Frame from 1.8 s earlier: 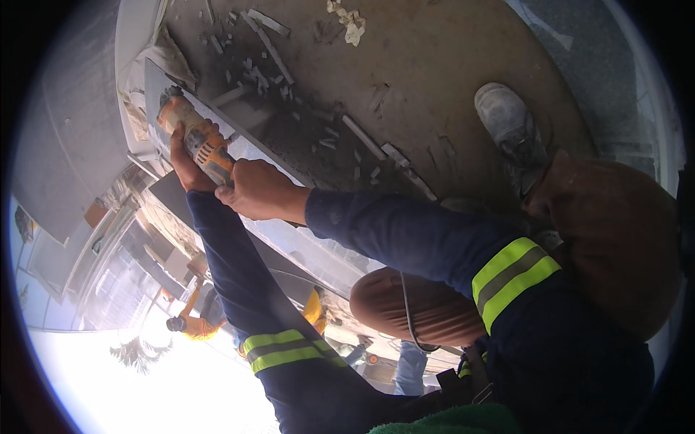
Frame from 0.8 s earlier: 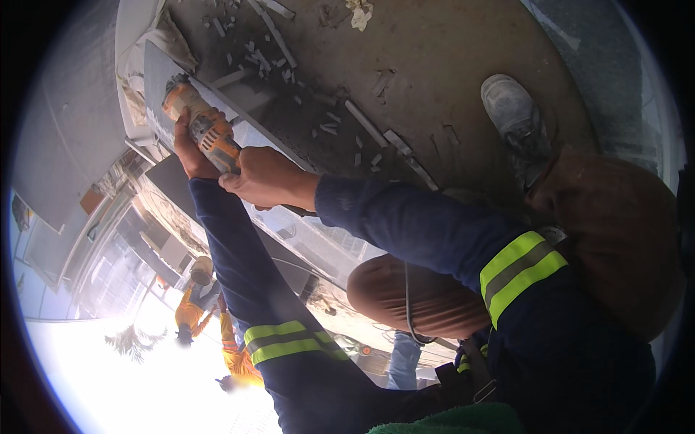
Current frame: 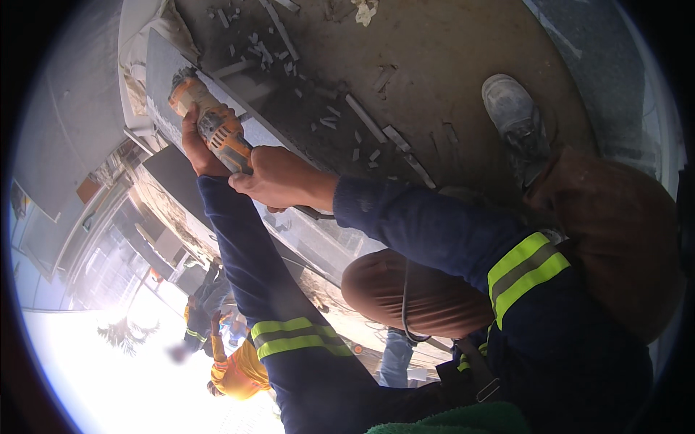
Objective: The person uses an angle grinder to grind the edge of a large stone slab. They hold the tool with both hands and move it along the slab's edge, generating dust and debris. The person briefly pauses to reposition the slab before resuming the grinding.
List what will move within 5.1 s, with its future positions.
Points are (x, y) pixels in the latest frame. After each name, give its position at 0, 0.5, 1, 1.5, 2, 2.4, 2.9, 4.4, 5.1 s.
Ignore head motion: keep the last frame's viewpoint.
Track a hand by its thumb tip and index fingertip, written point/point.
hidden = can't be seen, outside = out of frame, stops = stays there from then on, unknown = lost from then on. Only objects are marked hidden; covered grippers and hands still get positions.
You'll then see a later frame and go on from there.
orange and grey angle grinder: (213, 119) (215, 128) (221, 127) (211, 121) (208, 120) (219, 139) (224, 145) (208, 140) (215, 152)
left hand: (190, 106)/(214, 103) (193, 116)/(217, 109) (196, 114)/(221, 108) (190, 108)/(213, 103) (189, 104)/(213, 101) (194, 122)/(217, 116) (201, 128)/(226, 123) (190, 121)/(214, 117) (194, 134)/(218, 129)
right hand: (235, 186)/(260, 188) (245, 191)/(272, 206) (248, 188)/(278, 207) (230, 182)/(262, 197) (230, 178)/(257, 193) (247, 203)/(276, 215) (256, 210)/(286, 223) (235, 199)/(259, 211) (243, 215)/(273, 225)

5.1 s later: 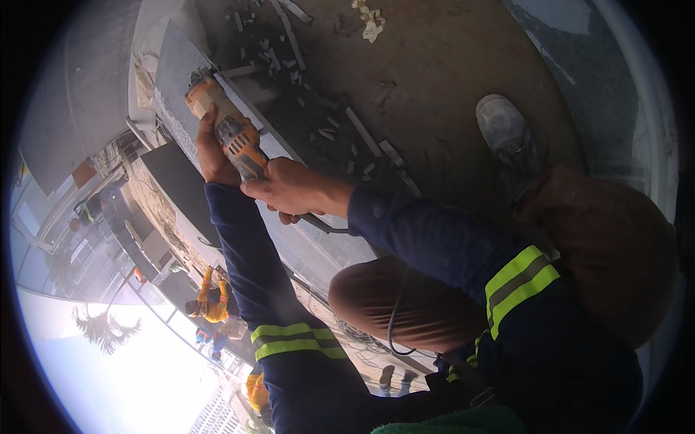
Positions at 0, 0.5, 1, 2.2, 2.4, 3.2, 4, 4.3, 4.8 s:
orange and grey angle grinder: (227, 125) (235, 133) (227, 116) (235, 125) (241, 130) (236, 126) (228, 116) (228, 123) (237, 132)
right hand: (245, 186)/(273, 202) (258, 196)/(286, 214) (243, 177)/(266, 191) (255, 188)/(277, 203) (259, 194)/(281, 207) (257, 189)/(280, 205) (240, 171)/(262, 185) (248, 181)/(270, 196) (260, 194)/(282, 209)

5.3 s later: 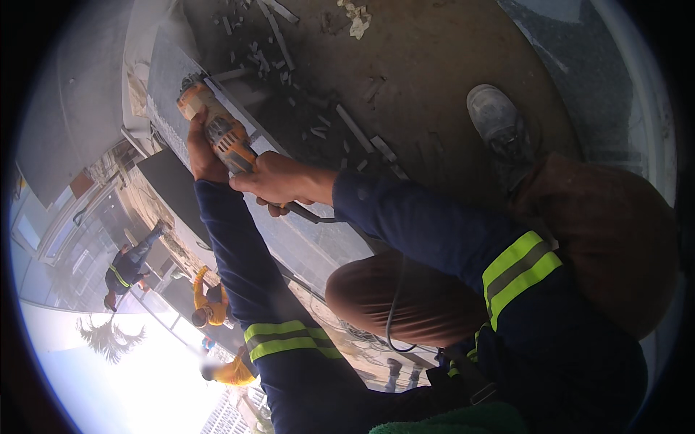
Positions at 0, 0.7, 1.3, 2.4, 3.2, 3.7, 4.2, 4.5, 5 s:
orange and grey angle grinder: (218, 126) (219, 130) (227, 141) (218, 132) (226, 140) (233, 154) (233, 154) (225, 143) (218, 139)
left hand: (204, 110)/(220, 107) (203, 114)/(221, 112) (210, 125)/(226, 120) (200, 116)/(221, 116) (207, 124)/(226, 123) (216, 137)/(231, 132) (216, 137)/(231, 132) (209, 128)/(225, 122) (202, 124)/(220, 121)
right hand: (235, 185)/(256, 195) (240, 187)/(260, 202) (248, 205)/(271, 214) (236, 191)/(257, 200) (248, 201)/(268, 213) (257, 219)/(280, 228) (258, 216)/(280, 228) (246, 207)/(269, 216) (236, 200)/(258, 209)

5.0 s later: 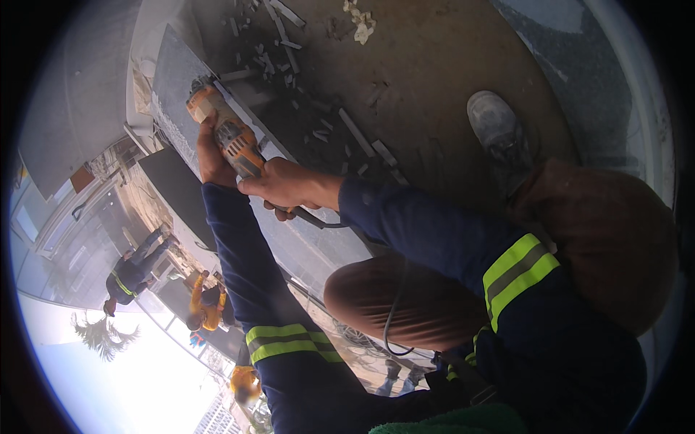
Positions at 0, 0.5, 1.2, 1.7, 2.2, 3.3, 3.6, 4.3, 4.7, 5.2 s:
orange and grey angle grinder: (227, 129) (233, 136) (246, 155) (246, 154) (235, 139) (240, 145) (246, 154) (239, 152) (246, 160) (238, 142)
left hand: (212, 114)/(229, 113) (219, 119)/(235, 117) (229, 138)/(245, 135) (229, 139)/(245, 135) (218, 122)/(236, 121) (225, 130)/(240, 128) (231, 137)/(246, 135) (223, 137)/(240, 135) (231, 142)/(247, 137) (220, 126)/(240, 126)
right hand: (242, 188)/(263, 199) (252, 197)/(276, 210) (271, 221)/(292, 232) (272, 220)/(294, 232) (255, 198)/(276, 212) (261, 209)/(282, 221) (269, 218)/(289, 229) (264, 219)/(284, 230) (271, 222)/(290, 232) (258, 201)/(277, 214)

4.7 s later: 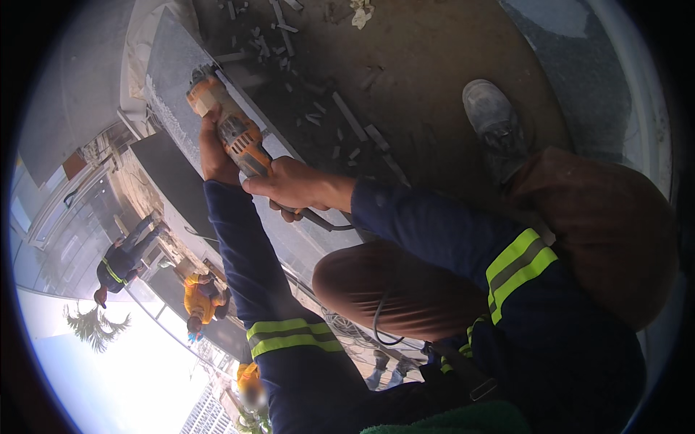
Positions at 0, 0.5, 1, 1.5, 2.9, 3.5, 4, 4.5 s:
orange and grey angle grinder: (229, 124) (222, 107) (225, 117) (224, 113) (227, 126) (232, 128) (226, 115) (231, 127)
left hand: (216, 107)/(232, 104) (206, 93)/(226, 94) (212, 100)/(228, 99) (210, 96)/(228, 98) (214, 112)/(232, 109) (218, 110)/(235, 108) (215, 101)/(233, 101) (216, 111)/(233, 108)
right hand: (250, 187)/(270, 199) (238, 165)/(258, 180) (244, 176)/(262, 189) (240, 173)/(259, 184) (250, 196)/(268, 207) (255, 192)/(276, 205) (245, 177)/(263, 190) (251, 193)/(272, 206)

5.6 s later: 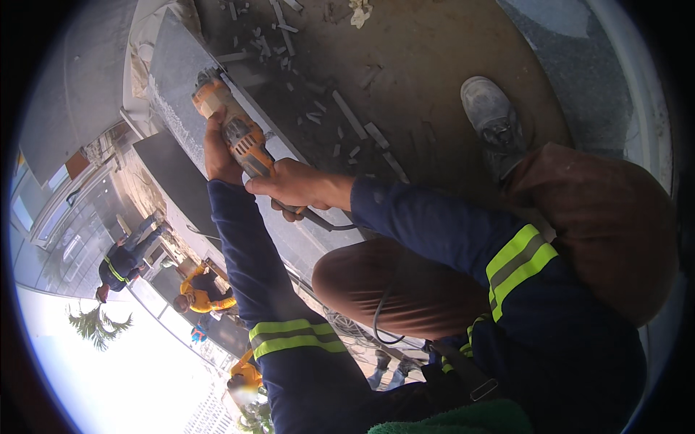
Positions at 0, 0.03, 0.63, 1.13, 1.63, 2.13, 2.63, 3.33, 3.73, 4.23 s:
orange and grey angle grinder: (235, 126) (235, 126) (231, 122) (235, 128) (240, 132) (245, 148) (258, 171) (252, 166) (253, 158) (241, 141)
left hand: (221, 110)/(237, 109) (220, 110)/(237, 108) (219, 107)/(236, 105) (222, 113)/(238, 111) (225, 115)/(242, 116) (228, 130)/(244, 129) (239, 152)/(257, 150) (236, 150)/(255, 146) (236, 141)/(254, 140) (228, 122)/(245, 122)
right hand: (252, 189)/(271, 202) (250, 188)/(270, 201) (249, 189)/(269, 201) (251, 191)/(269, 201) (258, 198)/(274, 207) (267, 217)/(285, 225) (282, 238)/(299, 246) (277, 234)/(295, 243) (275, 225)/(293, 234) (262, 206)/(278, 214)

